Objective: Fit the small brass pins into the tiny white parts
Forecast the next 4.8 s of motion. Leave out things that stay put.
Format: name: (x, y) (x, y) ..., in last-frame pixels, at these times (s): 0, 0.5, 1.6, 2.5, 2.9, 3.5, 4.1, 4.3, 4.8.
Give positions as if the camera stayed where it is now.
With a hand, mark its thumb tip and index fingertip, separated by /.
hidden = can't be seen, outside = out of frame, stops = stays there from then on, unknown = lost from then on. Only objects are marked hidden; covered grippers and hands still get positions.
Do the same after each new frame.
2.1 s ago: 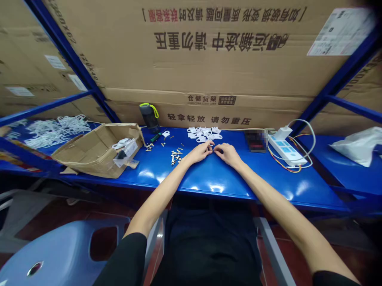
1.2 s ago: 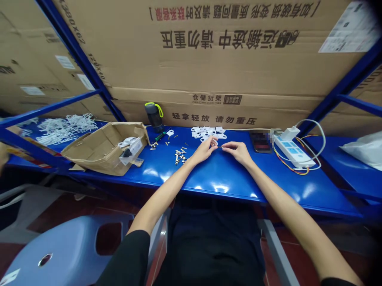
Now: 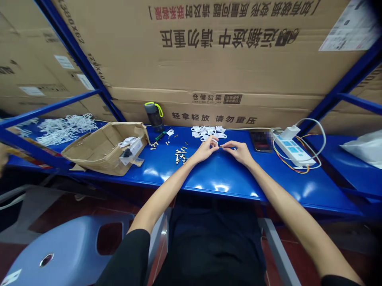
small brass pin with white part: (220, 147) (221, 146) (221, 145) (221, 147) (220, 148) (214, 157) (212, 162) stops
left hand: (219, 148)/(219, 142) (220, 147)/(219, 141) (220, 146)/(218, 140) (222, 148)/(220, 143) (222, 149)/(220, 143) (208, 143)/(206, 137) (182, 142)/(183, 141) (185, 143)/(186, 141) (186, 143)/(187, 143)
right hand: (223, 149)/(222, 148) (224, 148)/(222, 148) (223, 146)/(222, 145) (222, 147)/(222, 148) (221, 148)/(221, 149) (215, 157)/(215, 159) (214, 162)/(215, 163) (220, 152)/(218, 152) (232, 143)/(229, 143)

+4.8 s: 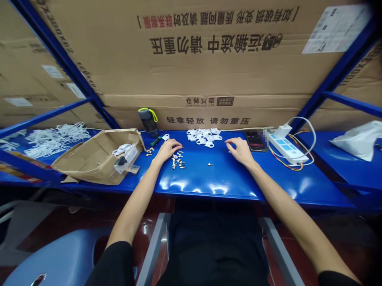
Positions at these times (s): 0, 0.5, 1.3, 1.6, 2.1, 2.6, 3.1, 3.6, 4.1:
small brass pin with white part: (181, 148) (191, 142) (217, 148) stops
left hand: (182, 147)/(183, 147) (191, 143)/(191, 144) (215, 148)/(215, 148) stops
right hand: (228, 144)/(225, 144) (230, 151)/(229, 150) (221, 147)/(221, 148) stops

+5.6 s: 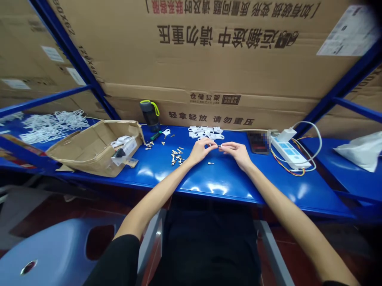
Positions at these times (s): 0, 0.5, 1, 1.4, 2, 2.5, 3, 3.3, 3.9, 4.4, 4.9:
small brass pin with white part: (219, 147) (219, 148) (218, 150) (218, 149) (218, 150) (214, 155) (210, 160) stops
small brass pin with white part: hidden hidden hidden hidden hidden hidden hidden hidden (181, 148) (183, 147) (198, 147)
left hand: (218, 146)/(217, 147) (218, 148)/(217, 149) (219, 150)/(218, 151) (218, 149)/(217, 150) (217, 150)/(217, 151) (212, 155)/(212, 155) (197, 144)/(197, 145) (191, 142)/(191, 142) (180, 147)/(180, 147) (182, 146)/(180, 146) (197, 147)/(196, 148)
right hand: (221, 148)/(221, 146) (220, 149)/(221, 148) (219, 151)/(219, 150) (219, 150)/(218, 149) (219, 150)/(217, 150) (216, 155)/(216, 157) (212, 160)/(213, 162) (213, 161)/(213, 162) (233, 147)/(231, 148) (238, 148)/(236, 149) (233, 150)/(232, 150)

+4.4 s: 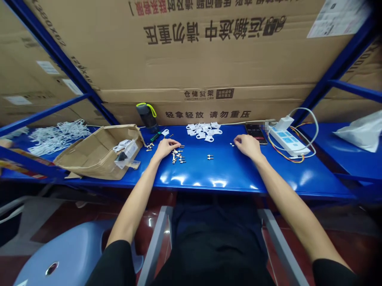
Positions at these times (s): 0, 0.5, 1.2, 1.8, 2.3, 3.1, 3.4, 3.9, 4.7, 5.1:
small brass pin with white part: (182, 145) (197, 144) (214, 145) (216, 143) (210, 137) (214, 140) (216, 143) (217, 145) (217, 142) (217, 142)
left hand: (181, 144)/(180, 145) (196, 144)/(196, 145) (214, 143)/(213, 146) (215, 143)/(215, 144) (210, 137)/(210, 138) (212, 140)/(212, 140) (214, 143)/(214, 144) (215, 146)/(216, 146) (215, 142)/(215, 143) (216, 143)/(215, 143)
right hand: (236, 141)/(234, 142) (231, 143)/(231, 144) (216, 146)/(214, 146) (218, 143)/(216, 145) (231, 140)/(229, 139) (228, 144)/(227, 145) (222, 146)/(221, 147) (218, 147)/(220, 147) (219, 144)/(220, 141) (218, 144)/(219, 140)

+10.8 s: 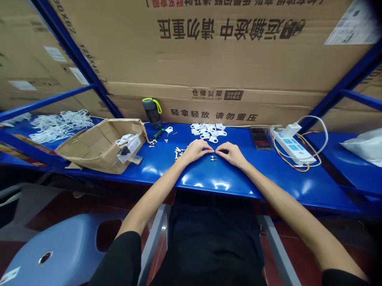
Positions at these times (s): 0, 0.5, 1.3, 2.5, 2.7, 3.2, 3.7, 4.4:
small brass pin: hidden hidden hidden hidden (195, 147) (194, 150) (207, 150) (211, 144)
tiny white part: hidden hidden hidden hidden hidden (237, 146) (232, 146) (220, 148)
left hand: (213, 152)/(214, 152) (212, 154)/(212, 155) (203, 144)/(204, 142) (194, 148)/(191, 146) (194, 147)/(193, 147) (194, 150)/(192, 150) (206, 149)/(205, 150) (211, 144)/(211, 147)
right hand: (216, 152)/(215, 154) (216, 154)/(215, 156) (226, 147)/(225, 143) (236, 149)/(235, 146) (238, 148)/(234, 147) (240, 146)/(237, 146) (234, 146)/(233, 147) (220, 147)/(221, 148)

